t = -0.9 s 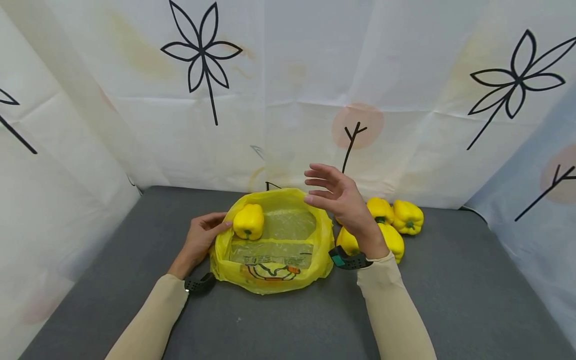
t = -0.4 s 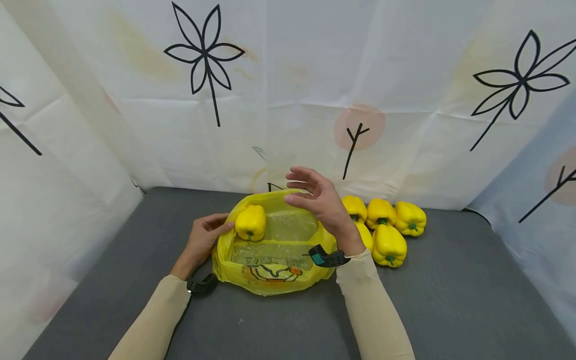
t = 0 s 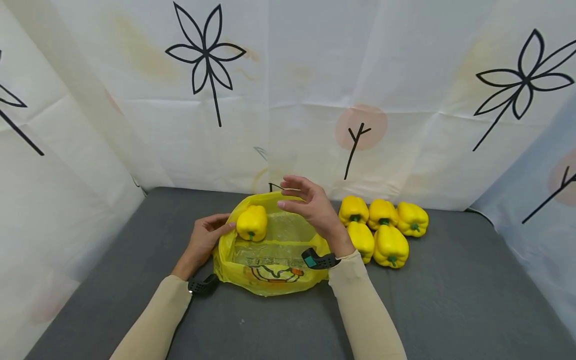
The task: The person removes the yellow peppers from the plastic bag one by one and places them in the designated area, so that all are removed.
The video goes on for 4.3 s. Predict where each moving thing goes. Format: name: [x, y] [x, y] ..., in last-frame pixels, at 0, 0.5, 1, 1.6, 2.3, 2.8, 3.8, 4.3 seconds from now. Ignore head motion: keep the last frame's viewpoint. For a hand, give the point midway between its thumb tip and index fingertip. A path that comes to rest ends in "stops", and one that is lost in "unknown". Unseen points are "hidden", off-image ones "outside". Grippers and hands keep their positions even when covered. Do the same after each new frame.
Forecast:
yellow bell pepper: [252, 223] [252, 223] [252, 223] [251, 222] [252, 221] [256, 216] [267, 197] [268, 191]
right hand: [281, 191] [271, 202] [262, 212] [257, 215] [254, 218] [258, 213] [269, 196] [271, 191]

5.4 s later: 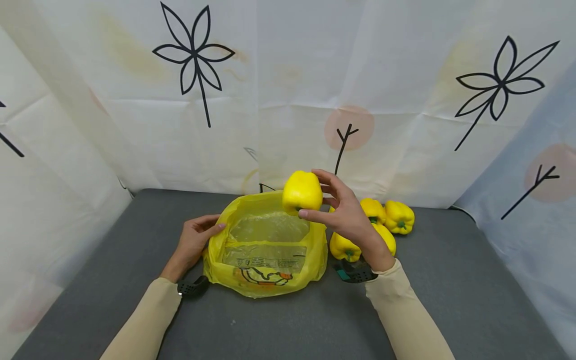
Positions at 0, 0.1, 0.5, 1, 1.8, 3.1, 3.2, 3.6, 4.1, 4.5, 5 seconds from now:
yellow bell pepper: [302, 192] [308, 193] [329, 196] [348, 202] [390, 210] [421, 229] [421, 231] [423, 241] [416, 252] [413, 252] [411, 250]
right hand: [306, 191] [311, 192] [332, 195] [352, 198] [393, 207] [426, 227] [427, 228] [426, 237] [418, 249] [414, 249] [413, 245]

